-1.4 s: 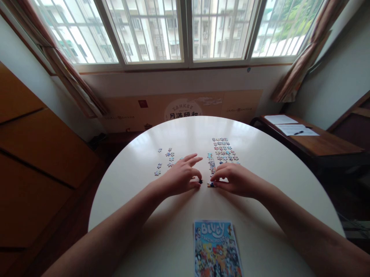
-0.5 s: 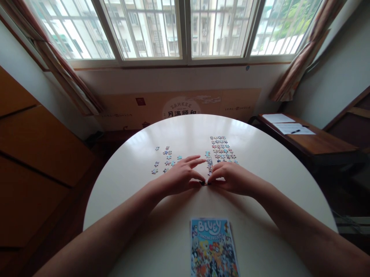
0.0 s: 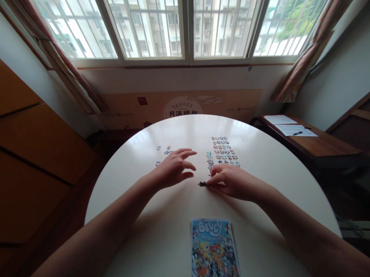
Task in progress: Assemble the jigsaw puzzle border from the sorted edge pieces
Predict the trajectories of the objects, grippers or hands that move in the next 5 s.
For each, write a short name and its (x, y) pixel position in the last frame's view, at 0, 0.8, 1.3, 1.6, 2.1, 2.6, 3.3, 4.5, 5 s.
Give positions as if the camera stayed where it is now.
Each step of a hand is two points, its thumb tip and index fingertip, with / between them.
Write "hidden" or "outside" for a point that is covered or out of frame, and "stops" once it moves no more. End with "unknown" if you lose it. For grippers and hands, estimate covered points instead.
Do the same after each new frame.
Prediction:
blue and orange jigsaw edge piece: hidden (191, 176) (189, 179) (192, 180) (197, 184) (199, 184) (199, 184) (197, 185) (194, 186)
left hand: (192, 176)/(196, 174) (190, 177)/(190, 176) (191, 178)/(189, 177) (192, 180)/(192, 179) (196, 185)/(196, 183) (198, 186)/(197, 183) (197, 184)/(197, 183) (190, 176)/(201, 186) (151, 142)/(160, 139)
right hand: (211, 187)/(206, 189) (209, 187)/(203, 189) (209, 187)/(204, 189) (215, 180)/(208, 182) (211, 187)/(207, 191) (211, 188)/(207, 190) (211, 187)/(207, 190) (216, 186)/(210, 190) (214, 181)/(208, 183)

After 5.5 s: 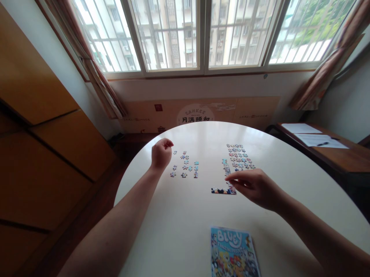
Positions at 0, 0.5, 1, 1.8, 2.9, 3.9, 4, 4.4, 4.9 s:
left hand: (167, 148)/(173, 147) (171, 149)/(174, 149) (169, 148)/(173, 150) (175, 143)/(175, 157) (183, 153)/(179, 161) (181, 157)/(185, 159) (180, 155)/(184, 157) (175, 152)/(179, 151) (181, 153)/(187, 156)
right hand: (232, 184)/(227, 183) (231, 184)/(226, 185) (231, 185)/(226, 184) (231, 185)/(226, 185) (233, 184)/(232, 188) (239, 182)/(249, 196) (239, 182)/(249, 196) (238, 180)/(246, 195) (240, 178)/(244, 193)

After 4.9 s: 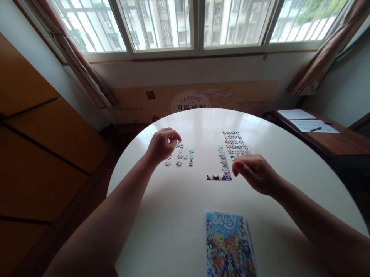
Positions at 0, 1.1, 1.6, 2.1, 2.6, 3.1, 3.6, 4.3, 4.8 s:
blue multicolored jigsaw corner piece: (191, 163) (190, 167) (195, 168) (200, 175) (205, 176) stops
left hand: (173, 141)/(180, 145) (188, 168)/(194, 171) (195, 169)/(193, 169) (195, 175)/(198, 176) (201, 177)/(203, 179) (206, 176)/(201, 175) (206, 168)/(199, 171) (197, 144)/(184, 154) (192, 139)/(180, 152)
right hand: (235, 165)/(239, 179) (219, 176)/(213, 177) (219, 176)/(213, 178) (217, 180)/(212, 181) (217, 181)/(212, 184) (217, 181)/(210, 182) (228, 166)/(221, 166) (231, 165)/(237, 171) (239, 170)/(255, 171)

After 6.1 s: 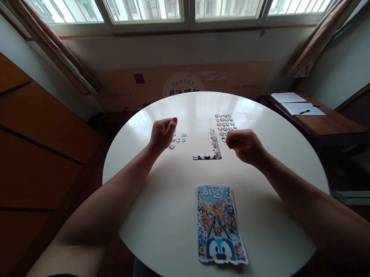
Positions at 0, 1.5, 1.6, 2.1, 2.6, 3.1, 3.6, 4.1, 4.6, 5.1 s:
purple patterned jigsaw edge piece: (167, 130) (167, 130) (167, 130) (167, 130) (167, 130) (167, 130) (167, 130) (168, 133) (185, 134) (193, 150)
left hand: (176, 119)/(169, 134) (171, 134)/(175, 138) (167, 132)/(172, 136) (145, 119)/(151, 121) (151, 121)/(156, 120) (151, 124)/(155, 122) (167, 131)/(169, 131) (166, 135)/(165, 133) (184, 134)/(186, 133) (193, 150)/(198, 150)
right hand: (237, 146)/(233, 151) (230, 146)/(220, 152) (229, 147)/(220, 153) (222, 150)/(216, 157) (226, 146)/(219, 152) (225, 144)/(219, 151) (225, 146)/(218, 152) (228, 147)/(218, 152) (223, 150)/(214, 155) (217, 156)/(204, 160)

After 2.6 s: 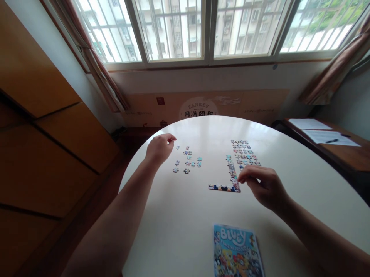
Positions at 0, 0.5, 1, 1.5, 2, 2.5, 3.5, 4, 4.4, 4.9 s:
purple patterned jigsaw edge piece: (186, 153) (186, 153) (186, 153) (186, 154) (204, 159) (213, 178) (213, 181) stops
left hand: (171, 143)/(176, 141) (171, 144)/(174, 143) (184, 153)/(186, 152) (183, 156)/(182, 153) (203, 159)/(204, 158) (212, 177)/(216, 177) (211, 179)/(214, 179) stops
right hand: (249, 178)/(242, 185) (248, 176)/(242, 184) (248, 178)/(240, 185) (251, 180)/(240, 185) (245, 182)/(235, 187) (238, 188)/(223, 191) (231, 189)/(215, 188) (229, 190)/(214, 188) stops

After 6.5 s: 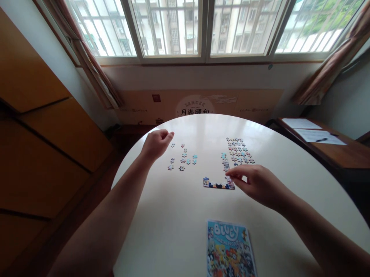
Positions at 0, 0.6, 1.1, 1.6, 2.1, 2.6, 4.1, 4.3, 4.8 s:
light blue patterned jigsaw edge piece: (172, 160) (172, 160) (172, 160) (172, 160) (172, 160) (172, 160) (173, 161) (172, 161) (195, 158)
left hand: (174, 134)/(164, 144) (179, 165)/(178, 165) (184, 161)/(184, 161) (182, 136)/(176, 151) (170, 134)/(169, 148) (171, 137)/(167, 148) (172, 164)/(173, 163) (172, 164)/(172, 163) (192, 158)/(193, 157)
right hand: (234, 179)/(226, 178) (235, 180)/(228, 180) (234, 182)/(227, 182) (231, 177)/(230, 179) (231, 178)/(231, 185) (229, 180)/(232, 189) (226, 183)/(230, 191) (226, 183)/(230, 191) (223, 182)/(225, 188)

